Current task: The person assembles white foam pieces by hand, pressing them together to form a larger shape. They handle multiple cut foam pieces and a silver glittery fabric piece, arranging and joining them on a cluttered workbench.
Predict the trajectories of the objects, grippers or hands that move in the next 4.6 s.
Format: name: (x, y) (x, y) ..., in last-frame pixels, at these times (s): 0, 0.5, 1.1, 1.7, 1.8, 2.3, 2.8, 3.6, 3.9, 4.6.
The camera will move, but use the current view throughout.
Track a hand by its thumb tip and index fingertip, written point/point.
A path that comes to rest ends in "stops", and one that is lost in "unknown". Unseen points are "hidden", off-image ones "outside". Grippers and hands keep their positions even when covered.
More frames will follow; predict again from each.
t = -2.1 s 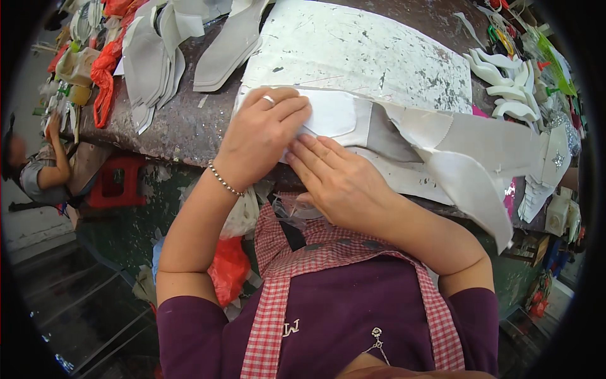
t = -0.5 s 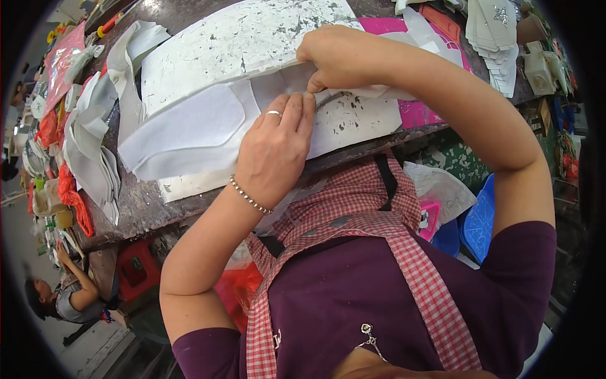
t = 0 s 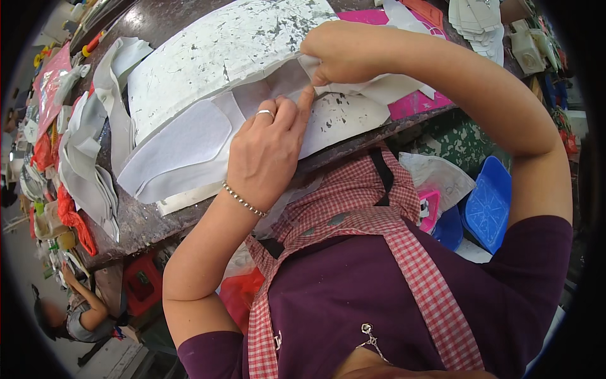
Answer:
white and grey shoe upper with silver glitter: (265, 97) (265, 94) (263, 98) (269, 96) (269, 94) (272, 93) (234, 137) stops
left hand: (289, 129)/(303, 95) (301, 117)/(308, 90) (306, 124)/(311, 94) (312, 119)/(321, 83) (311, 114)/(324, 80) (318, 110)/(341, 77) (291, 145)/(306, 108) (320, 136)/(335, 107) (321, 132)/(332, 104) (318, 120)/(324, 97)
right hand: (322, 82)/(324, 63) (331, 56)/(340, 45) (358, 105)/(351, 85) (341, 76)/(359, 69) (352, 79)/(359, 70) (355, 87)/(362, 85) (326, 104)/(330, 87) (356, 60)/(363, 43) (341, 82)/(326, 53) (360, 65)/(372, 54)

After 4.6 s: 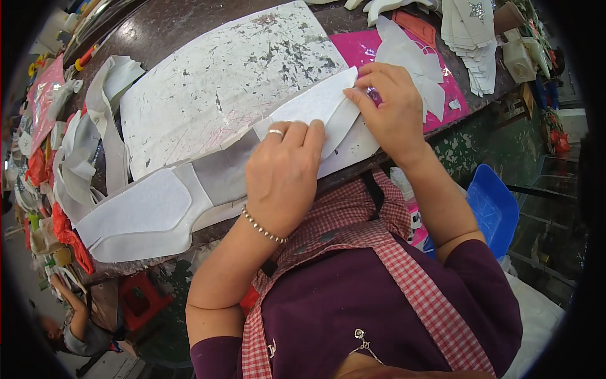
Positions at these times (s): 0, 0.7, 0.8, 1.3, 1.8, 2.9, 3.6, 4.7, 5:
left hand: (309, 149)/(315, 126) (315, 138)/(324, 104) (316, 138)/(323, 104) (318, 139)/(318, 112) (309, 137)/(322, 97) (331, 144)/(321, 121) (318, 150)/(316, 136) (314, 184)/(316, 165) (329, 180)/(329, 152)
right hand: (352, 92)/(364, 80) (339, 108)/(351, 101) (343, 103)/(353, 99) (339, 120)/(345, 102) (343, 78)/(350, 79) (355, 126)/(328, 106) (343, 126)/(333, 116) (326, 136)/(347, 114) (349, 104)/(375, 92)

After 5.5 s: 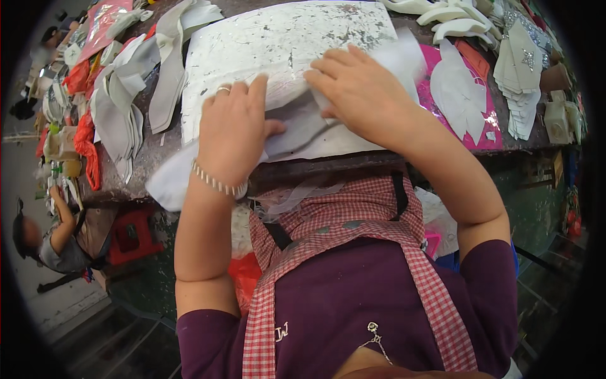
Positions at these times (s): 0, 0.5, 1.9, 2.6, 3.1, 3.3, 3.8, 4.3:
white and grey shoe upper with silver glitter: (294, 121) (297, 121) (314, 92) (533, 42) (518, 38) stops
grey shoe upper with foam padding: (170, 52) (170, 52) (170, 52) (170, 52) (173, 29) (175, 41) (257, 68) (302, 85)
long grey fabric strip: hidden hidden hidden hidden hidden hidden (169, 78) (211, 89)
left hand: (278, 116)/(271, 86) (279, 105)/(272, 97) (319, 158)/(317, 104) (340, 136)/(341, 121) (188, 39)/(173, 33) (179, 52)/(158, 60) (248, 97)/(245, 76) (192, 68)/(187, 47)
right hand: (327, 103)/(324, 81) (290, 96)/(307, 91) (351, 171)/(371, 155) unknown

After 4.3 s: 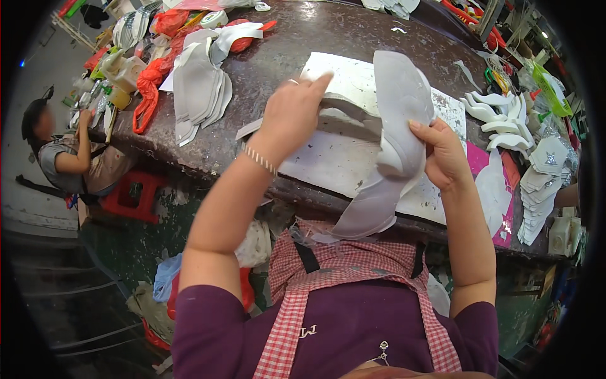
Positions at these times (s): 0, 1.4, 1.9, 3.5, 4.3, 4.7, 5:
grey shoe upper with foam padding: (398, 147) (441, 155) stops
long grey fabric strip: (327, 112) (276, 66) stops
notched white half-moon piece: hidden hidden hidden (499, 177) (513, 196) (444, 98) (463, 106)
notched white half-moon piece: hidden hidden hidden hidden (507, 204) (538, 226) (510, 223)
notched white half-moon piece: (490, 194) (491, 192) (496, 188) (527, 177) stops
left hand: (322, 85)/(327, 66) (360, 173)/(359, 133) (463, 229)/(475, 204) (484, 215)/(497, 194) (496, 174)/(496, 180) (413, 71)/(408, 67) (436, 89)/(440, 78)
right hand: (413, 124)/(404, 112) (490, 173)/(493, 169) (475, 212)/(483, 207) (497, 201)/(494, 190) (516, 208)/(512, 201) (540, 242)/(539, 236) (490, 235)/(510, 225)

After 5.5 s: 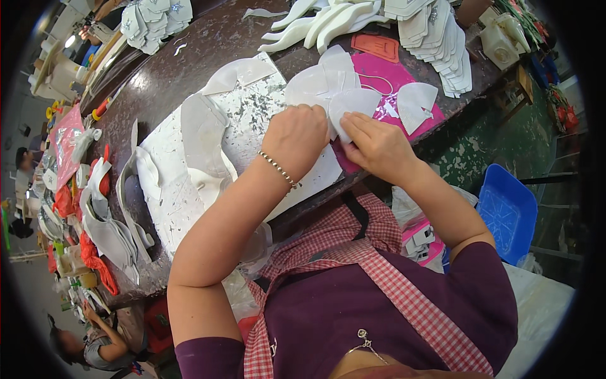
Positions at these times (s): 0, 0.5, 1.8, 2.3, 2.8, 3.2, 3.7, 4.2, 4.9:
notched white half-moon piece: (352, 109) (413, 40) (394, 67) stops
notched white half-moon piece: hidden hidden (207, 11) (204, 59) stops
notched white half-moon piece: hidden hidden hidden hidden (202, 12) (233, 46) (197, 70) stops
notched white half-moon piece: (320, 85) (336, 87) (342, 107) (338, 100) (336, 113) (344, 116) (339, 96) (347, 90) (317, 84)
notched white half-moon piece: hidden hidden hidden hidden hidden hidden hidden (310, 103) (207, 49)
left hand: (324, 133)/(308, 126) (286, 101)/(280, 102) (172, 31)/(181, 34) (295, 126)/(291, 84) (157, 18)/(165, 20) (208, 47)/(197, 50) (335, 143)/(351, 128) (277, 93)/(287, 82) (155, 71)/(159, 63)
right hand: (347, 143)/(346, 121) (432, 72)/(430, 51) (351, 139)/(337, 137) (367, 129)/(345, 124) (368, 167)/(354, 166) (362, 159)/(347, 156) (379, 117)/(350, 136) (381, 109)/(366, 113) (349, 71)/(364, 58)

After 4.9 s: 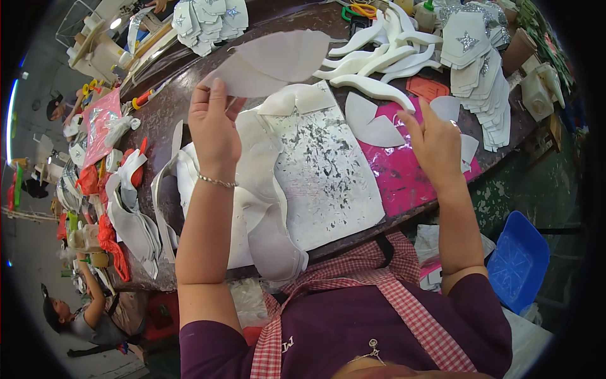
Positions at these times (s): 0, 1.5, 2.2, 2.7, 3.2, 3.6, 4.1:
notched white half-moon piece: (445, 109) (445, 109) (445, 109) (445, 109) (439, 118) (444, 97) (306, 198)
notched white half-moon piece: (371, 123) (371, 123) (373, 117) (413, 89) (360, 118) stops
notched white half-moon piece: (265, 64) (296, 66) stops
notched white half-moon piece: (295, 53) (335, 36) (335, 36) (335, 36) (335, 36) hidden hidden
left hand: (216, 82)/(221, 74) (230, 156)/(232, 147) (243, 212)/(227, 195) (301, 216)/(299, 203) (296, 227)/(294, 215) (299, 228)/(299, 220) (258, 195)/(253, 195)
right hand: (405, 117)/(418, 105) (369, 63)/(363, 51) (401, 131)/(402, 125) (447, 112)/(444, 98) (451, 110)/(426, 91) (476, 99)/(469, 86) (332, 191)/(320, 160)

